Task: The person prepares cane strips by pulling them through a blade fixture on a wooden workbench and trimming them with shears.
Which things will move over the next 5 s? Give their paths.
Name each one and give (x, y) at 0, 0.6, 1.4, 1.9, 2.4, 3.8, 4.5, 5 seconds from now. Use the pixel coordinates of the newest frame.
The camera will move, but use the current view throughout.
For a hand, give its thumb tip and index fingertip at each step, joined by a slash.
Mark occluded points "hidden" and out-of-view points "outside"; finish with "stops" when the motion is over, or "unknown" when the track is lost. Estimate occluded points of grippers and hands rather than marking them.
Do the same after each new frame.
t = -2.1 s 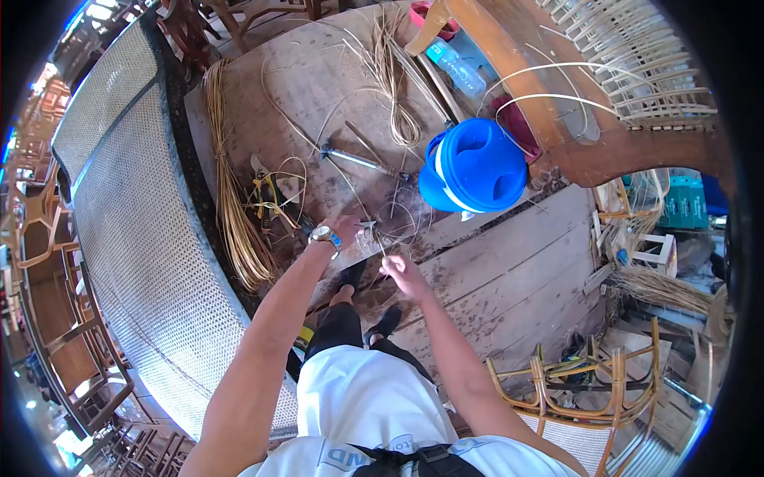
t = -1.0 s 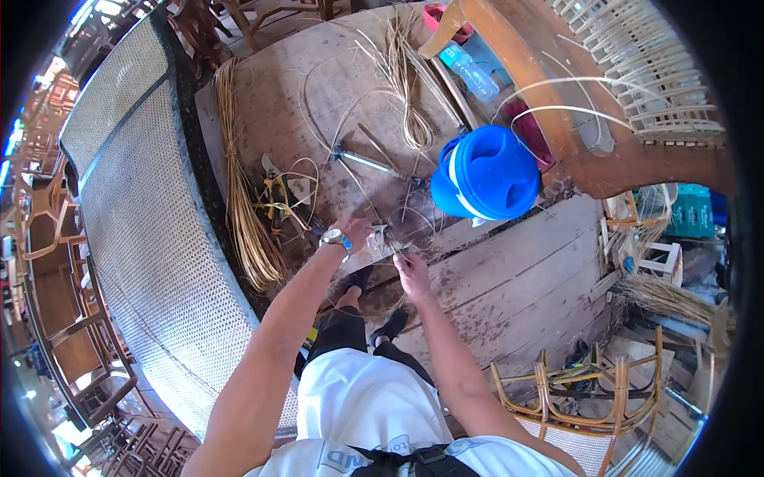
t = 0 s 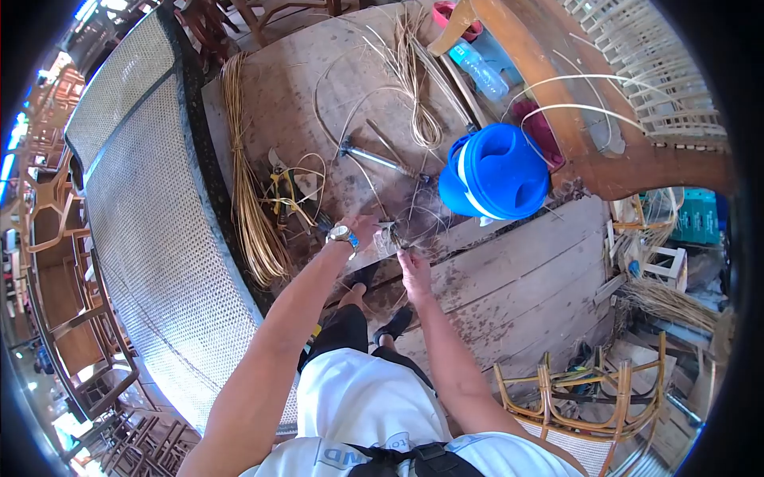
long thin cane strip: (382, 212) (400, 249) (401, 249) (417, 281) (452, 330) (409, 338) (407, 356) (364, 324)
left hand: (368, 233)/(373, 229) (376, 228)/(372, 226) (370, 230)/(374, 228) (377, 224)/(372, 221) (386, 229)/(393, 221) (375, 325)/(367, 323) (363, 323)/(355, 314) (191, 190)/(182, 175)
right hand: (401, 250)/(403, 262) (439, 317)/(452, 305) (403, 250)/(403, 267) (459, 377)/(462, 381) (467, 373)/(469, 373) (528, 418)/(525, 419) (467, 392)/(468, 390) (496, 404)/(497, 406)

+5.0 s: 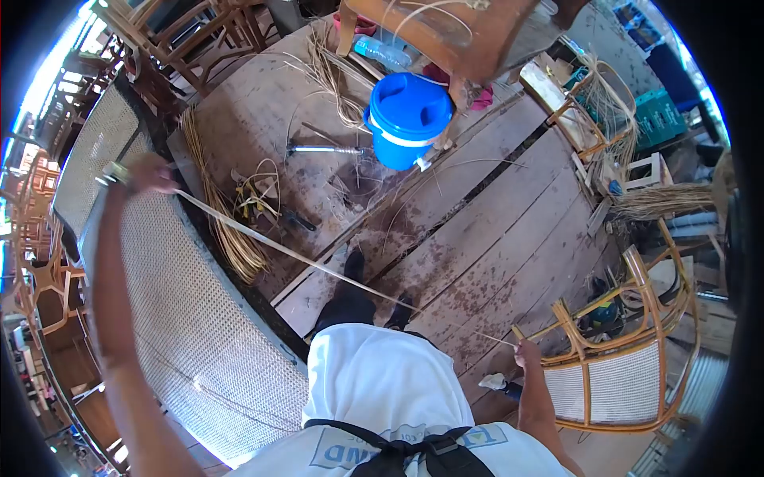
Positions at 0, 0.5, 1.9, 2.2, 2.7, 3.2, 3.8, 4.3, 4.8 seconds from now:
long thin cane strip: (334, 274) (271, 108) (270, 126) (271, 127) (271, 129) (280, 129) (287, 134) (290, 143) (298, 152)
small knife with blue handle: hidden hidden (309, 171) (310, 171) (309, 174) hidden hidden (335, 197) (335, 198)
left hand: (170, 189)/(163, 183) (280, 156)/(285, 157) (325, 174)/(322, 174) (326, 174)/(324, 173) (325, 172)/(324, 171) (321, 196)/(319, 197) (331, 203)/(329, 205) stops
right hand: (515, 346)/(518, 348) (350, 175)/(353, 181) (347, 199)/(351, 198) (345, 203)/(348, 201) (351, 211)/(352, 207) (352, 208)/(359, 215) (353, 207)/(361, 213) (371, 235)/(379, 244) (371, 238)/(382, 231)

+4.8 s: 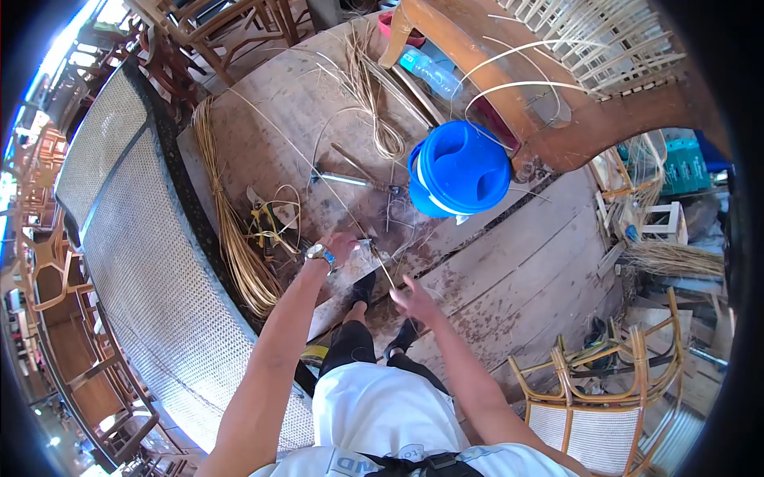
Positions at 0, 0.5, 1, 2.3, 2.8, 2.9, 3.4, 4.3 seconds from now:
long thin cane strip: (325, 182) (350, 213) (356, 221) (393, 279) (466, 418) (462, 399) (467, 345) (330, 341)
small knife with blue handle: (361, 241) (362, 241) (362, 241) (362, 240) (348, 236) (355, 231) (369, 238) (95, 316)
left hand: (357, 242)/(352, 244) (358, 243)/(353, 243) (355, 245)/(352, 242) (354, 245)/(353, 244) (353, 242)/(345, 236) (363, 234)/(364, 223) (356, 229)/(360, 221) (92, 317)/(88, 318)
right hand: (394, 293)/(405, 281) (432, 336)/(436, 339) (383, 264)/(383, 277) (407, 297)/(411, 302) (512, 440)/(515, 439) (503, 426)/(506, 427) (478, 384)/(478, 384) (531, 317)/(536, 320)

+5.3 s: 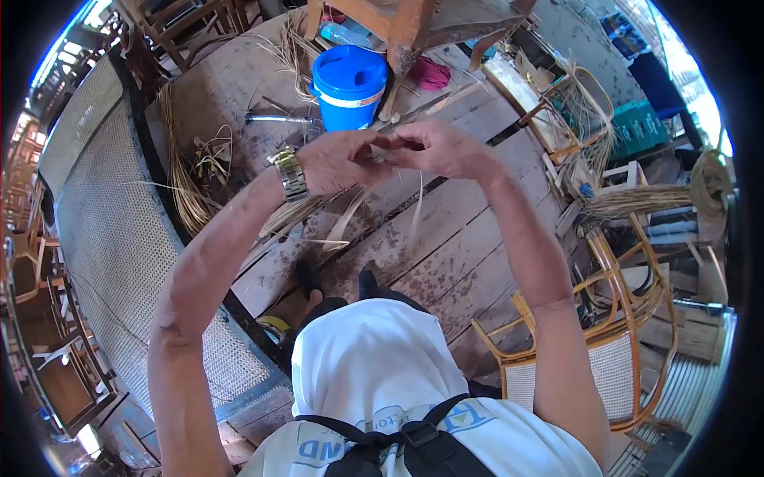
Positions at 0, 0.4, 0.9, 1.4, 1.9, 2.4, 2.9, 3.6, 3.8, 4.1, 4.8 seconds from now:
long thin cane strip: (349, 215) (335, 211) (307, 217) (285, 133) (238, 212) (261, 266) hidden hidden hidden hidden hidden
long thin cane strip: hidden hidden hidden (143, 332) (143, 332) (143, 332) (143, 332) (143, 332) (143, 332) (153, 336) (185, 346)
small knife with blue handle: hidden hidden (294, 116) (321, 85) (396, 16) (124, 322) (114, 364) (225, 384) (228, 399) (222, 401) (200, 392)
left hand: (389, 170)/(386, 148) (375, 128)/(365, 120) (313, 143)/(303, 146) (185, 119)/(156, 133) (393, 68)/(323, 98) (160, 398)/(166, 408) (110, 351)/(117, 352) (228, 388)/(224, 388) (232, 402)/(227, 402) (226, 406)/(219, 402) (205, 401)/(199, 398)
right hand: (392, 158)/(395, 158) (402, 135)/(400, 138) (396, 138)/(394, 142) (447, 172)/(443, 156) (299, 164)/(296, 153) (305, 198)/(314, 190) unknown

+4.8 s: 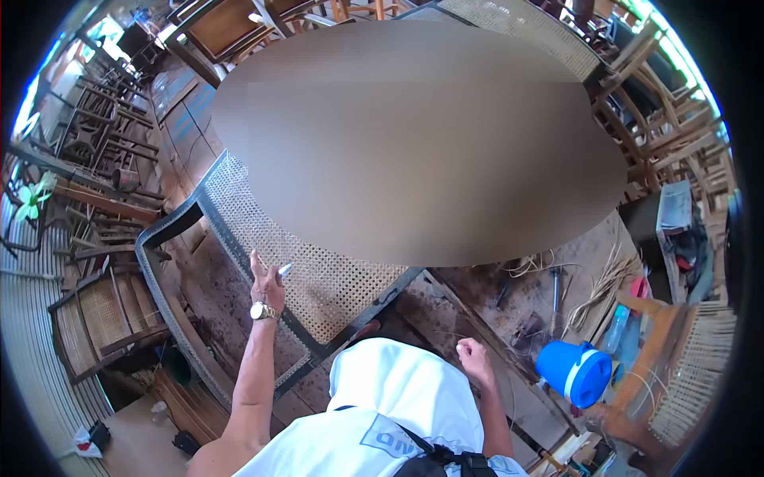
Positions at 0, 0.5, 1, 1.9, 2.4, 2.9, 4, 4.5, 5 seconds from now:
long thin cane strip: hidden (510, 381) hidden hidden (539, 360) (634, 245) (615, 267) (621, 272) (626, 273)
long thin cane strip: (326, 227) (329, 274) (417, 327) hidden hidden (586, 210) (613, 243) (627, 246) (629, 258)
small knife with blue handle: (283, 271) (399, 280) hidden hidden hidden hidden (583, 295) (592, 302) (592, 303)
left hand: (274, 278)/(275, 270) (408, 283)/(417, 290) (454, 291)/(459, 298) (482, 372)/(477, 373) (365, 169)/(365, 176) (688, 123)/(685, 115) (582, 307)/(572, 299) (593, 315)/(579, 307) (590, 313)/(583, 314)
right hand: (460, 346)/(460, 343) (429, 307)/(435, 281) (456, 303)/(454, 296) (545, 390)/(539, 392) (559, 354)/(557, 351) (572, 315)/(571, 314) (576, 316)/(580, 317) (586, 319)/(584, 318) (555, 315)/(557, 316)

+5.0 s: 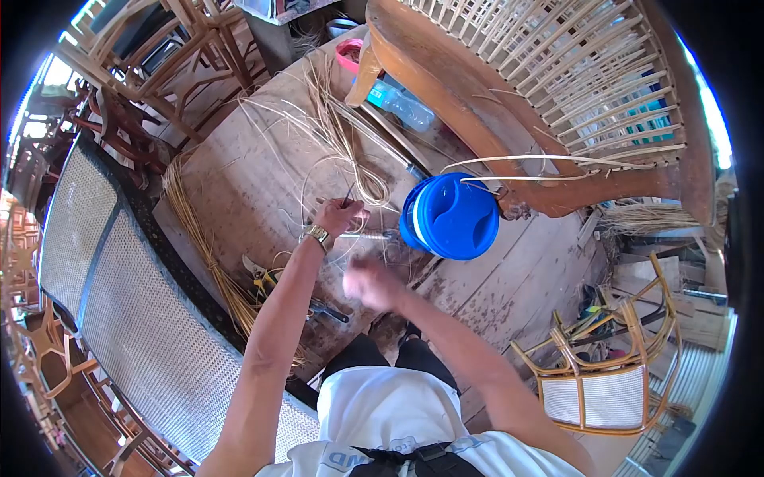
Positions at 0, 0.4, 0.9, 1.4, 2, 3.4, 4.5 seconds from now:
long thin cane strip: (304, 137) (313, 158) (331, 183) (312, 192) (303, 191) (297, 161) (270, 170)
long thin cane strip: (275, 153) (278, 168) (254, 179) (254, 179) (254, 179) hidden hidden
small knife with blue handle: (347, 197) (343, 199) (339, 234) (335, 267) (328, 258) hidden hidden
left hand: (361, 203)/(362, 212) (354, 197)/(355, 216) (365, 259)/(369, 240) (345, 266)/(342, 262) (340, 246)/(346, 249) (388, 249)/(385, 256) (265, 389)/(270, 391)
right hand: (353, 290)/(355, 289) (379, 317)/(382, 316) (427, 282)/(432, 281) (409, 329)/(405, 318) (419, 339)/(415, 338) (427, 315)/(422, 320) (274, 349)/(280, 345)

